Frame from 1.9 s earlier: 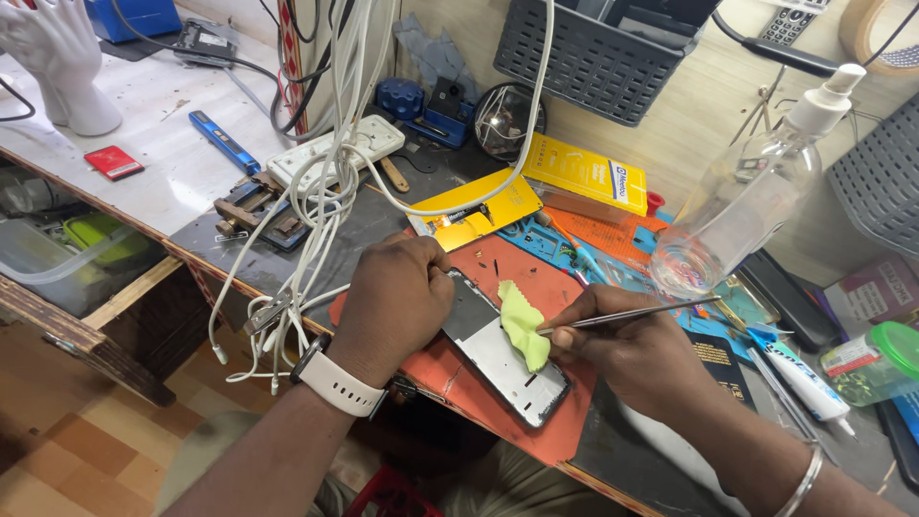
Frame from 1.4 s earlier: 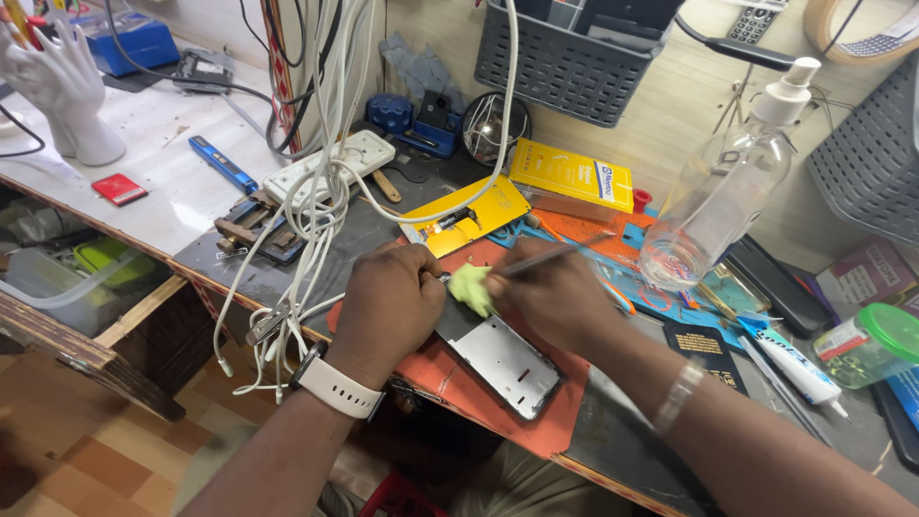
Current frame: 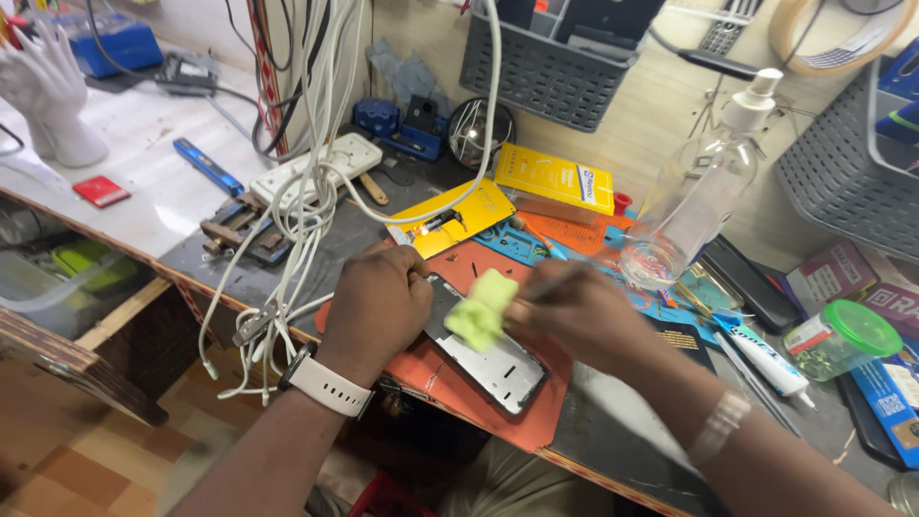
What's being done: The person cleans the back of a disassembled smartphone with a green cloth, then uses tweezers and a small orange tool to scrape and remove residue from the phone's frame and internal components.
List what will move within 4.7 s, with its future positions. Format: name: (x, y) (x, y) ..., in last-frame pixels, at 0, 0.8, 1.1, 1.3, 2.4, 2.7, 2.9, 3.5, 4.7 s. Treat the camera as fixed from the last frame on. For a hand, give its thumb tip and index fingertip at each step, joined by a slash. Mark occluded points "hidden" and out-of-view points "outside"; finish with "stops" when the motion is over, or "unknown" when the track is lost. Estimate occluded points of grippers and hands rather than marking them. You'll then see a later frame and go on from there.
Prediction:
disassembled smartphone frame: (481, 346) (474, 343) (475, 345) (471, 344) (472, 349) (465, 328) stops
green cloth: (482, 309) (526, 341) (438, 279) (513, 340) (549, 349) stops
metal tweezers: (567, 279) (608, 289) (510, 233) (573, 289) hidden hidden hidden hidden hidden
left hand: (418, 276)/(419, 273) (420, 278)/(419, 273) (415, 275)/(417, 269) (418, 277)/(417, 273) (423, 272)/(420, 267) (408, 266)/(411, 266) (416, 270)/(409, 271) (142, 102)/(137, 110) (164, 247)/(183, 244)
right hand: (513, 313)/(526, 315) (539, 333)/(545, 332) (462, 270)/(467, 273) (539, 324)/(551, 340) (465, 300)/(478, 296) (488, 257)/(494, 248) (493, 248)/(509, 257) (469, 274)/(489, 280) (499, 242)/(509, 237)

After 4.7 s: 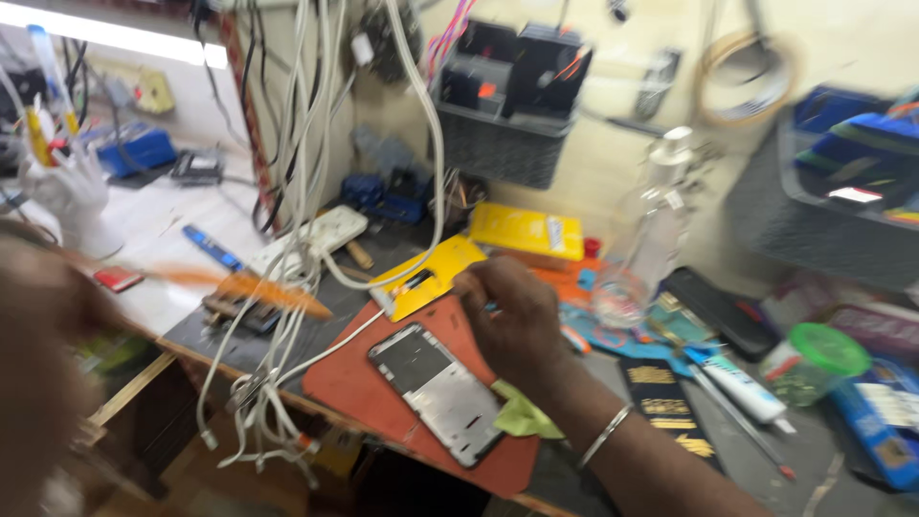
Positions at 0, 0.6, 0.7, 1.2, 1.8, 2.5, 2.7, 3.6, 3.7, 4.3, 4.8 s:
disassembled smartphone frame: (437, 393) (437, 393) (437, 393) (437, 382) (435, 385) (431, 378) (427, 375) (435, 382) stops
orange and white toothbrush: (230, 287) (751, 105) (748, 101) (694, 91) (676, 87) (734, 191) hidden hidden hidden hidden (642, 404)
clear plastic spray bottle: (645, 241) (645, 241) (645, 241) (618, 220) (614, 216) (609, 215) (609, 215) (612, 218) (611, 221) stops
left hand: (142, 334)/(162, 329) (371, 321)/(365, 313) (372, 326)/(364, 317) (388, 343)/(375, 326) (385, 346)/(369, 328) (384, 342)/(365, 327) (382, 339)/(363, 326) (386, 338)/(367, 323) (386, 340)/(367, 323) (388, 339)/(364, 320) (405, 354)/(386, 324)
right hand: (455, 294)/(465, 288) (750, 105)/(748, 117) (735, 96)/(742, 110) (643, 111)/(678, 122) (633, 102)/(662, 107) (693, 125)/(676, 137) (664, 91)/(673, 139) (639, 86)/(679, 120) (637, 89)/(681, 122) (644, 94)/(676, 135) (554, 360)/(553, 344)

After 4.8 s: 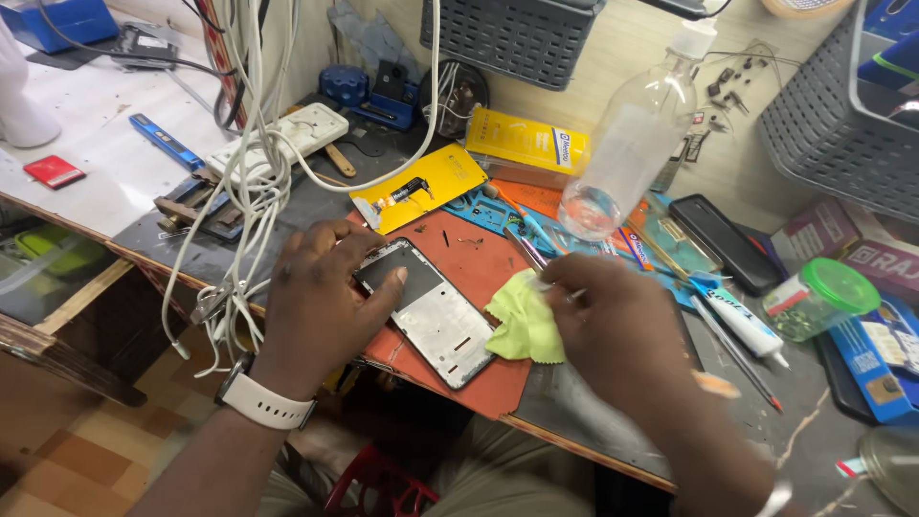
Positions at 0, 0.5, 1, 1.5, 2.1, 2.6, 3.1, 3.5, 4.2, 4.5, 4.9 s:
disassembled smartphone frame: (429, 312) (432, 332) (436, 333) (431, 332) (438, 333) stops
orange and white toothbrush: (646, 342) (564, 367) (584, 355) (557, 333) (594, 366) (613, 371) (604, 377) (594, 384) (629, 389) (615, 385) (601, 367)
left hand: (397, 276)/(376, 243) (383, 278)/(375, 272) (375, 274)/(372, 273) (374, 275)/(369, 274) stops
right hand: (557, 292)/(557, 276) (476, 331)/(478, 320) (471, 313)/(479, 308) (452, 303)/(460, 298) (496, 337)/(503, 326) (511, 345)/(514, 332) (506, 342)/(511, 332) (496, 339)/(503, 330) (525, 349)/(532, 338) (513, 342)/(520, 332) (504, 338)/(510, 328)

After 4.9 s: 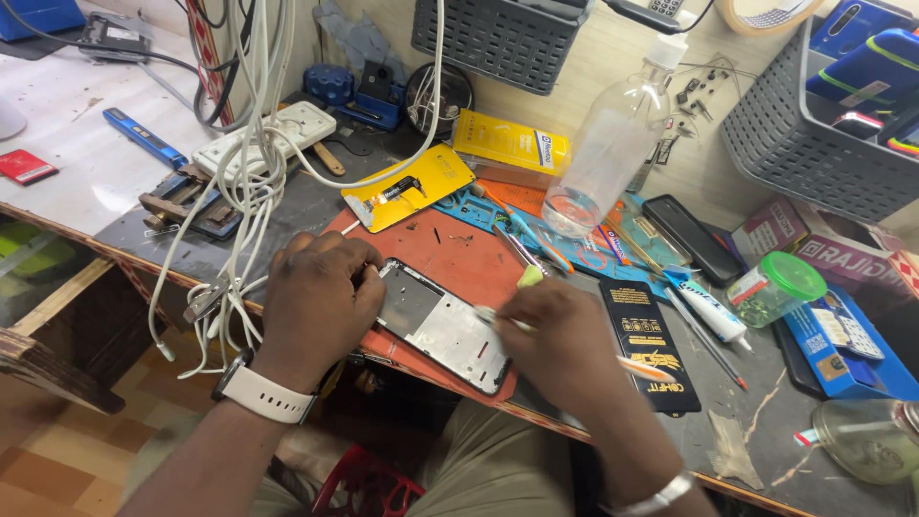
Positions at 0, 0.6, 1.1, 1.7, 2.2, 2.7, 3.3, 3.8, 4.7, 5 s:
disassembled smartphone frame: (442, 325) (449, 326) (446, 328) (449, 330) (451, 329) (448, 329) (449, 331) (448, 343) (416, 353) (412, 352)
orange and white toothbrush: (596, 353) (630, 375) (598, 360) (645, 389) (637, 402) (634, 417) (624, 416) (614, 405) (577, 395) (578, 416)
left hand: (373, 274)/(373, 265) (375, 276)/(375, 268) (377, 276)/(377, 268) (375, 276)/(375, 269) (378, 279)/(376, 271) (377, 277)/(375, 268) (395, 280)/(376, 266) (426, 395)/(386, 233) (471, 389)/(401, 305) (467, 390)/(396, 304)
right hand: (504, 328)/(508, 319) (527, 344)/(529, 334) (508, 333)/(512, 323) (536, 351)/(539, 336) (540, 356)/(546, 346) (529, 382)/(531, 368) (532, 378)/(532, 364) (523, 353)/(528, 344) (502, 344)/(505, 338) (510, 356)/(516, 352)

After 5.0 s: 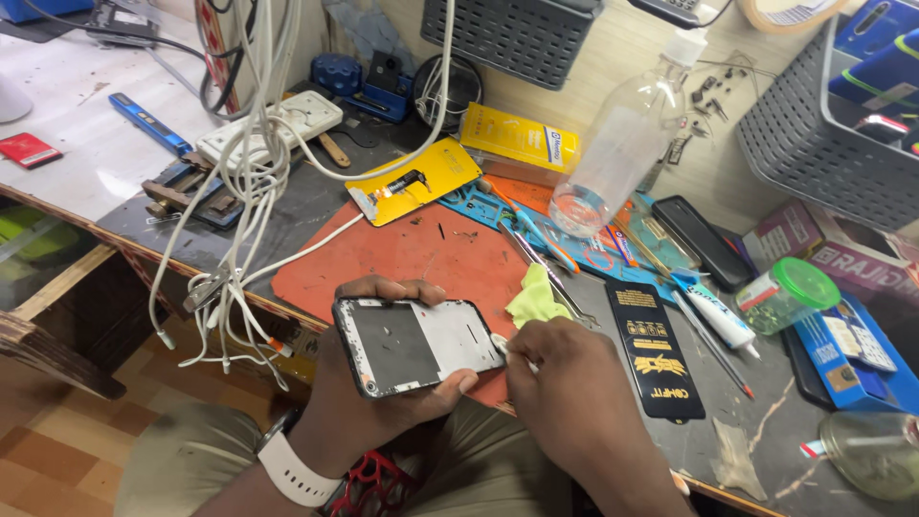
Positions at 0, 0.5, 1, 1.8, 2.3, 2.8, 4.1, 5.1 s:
green cloth: (536, 297) (536, 297) (536, 297) (536, 297) (536, 297) (536, 297) (508, 303) (493, 289)
orange and white toothbrush: (582, 409) (587, 399) (554, 375) (554, 374) (584, 393) (606, 408) (569, 364) hidden
right hand: (514, 348)/(521, 345) (504, 335)/(507, 332) (492, 321)/(497, 323) (493, 326)/(496, 327) (511, 342)/(511, 342) (523, 353)/(522, 356) (518, 331)/(523, 319) (489, 318)/(487, 310)

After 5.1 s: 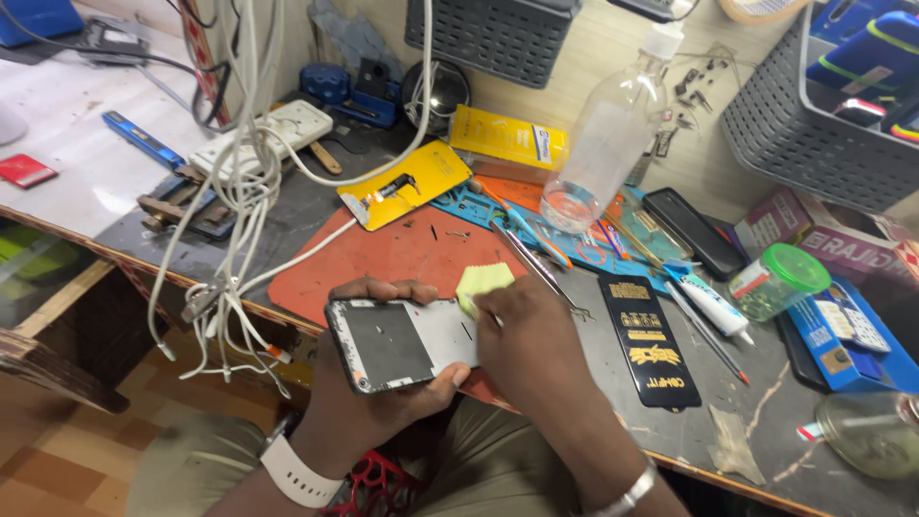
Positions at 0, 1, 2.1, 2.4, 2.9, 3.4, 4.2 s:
green cloth: (484, 284) (506, 308) (467, 308) (498, 314) (469, 317) (506, 275) (484, 309)
orange and white toothbrush: hidden (598, 392) (551, 366) (585, 389) (552, 365) (558, 256) (573, 383)
right hand: (485, 314)/(483, 306) (514, 349)/(502, 339) (486, 317)/(480, 311) (504, 339)/(499, 342) (482, 321)/(481, 316) (540, 264)/(537, 247) (496, 328)/(496, 325)

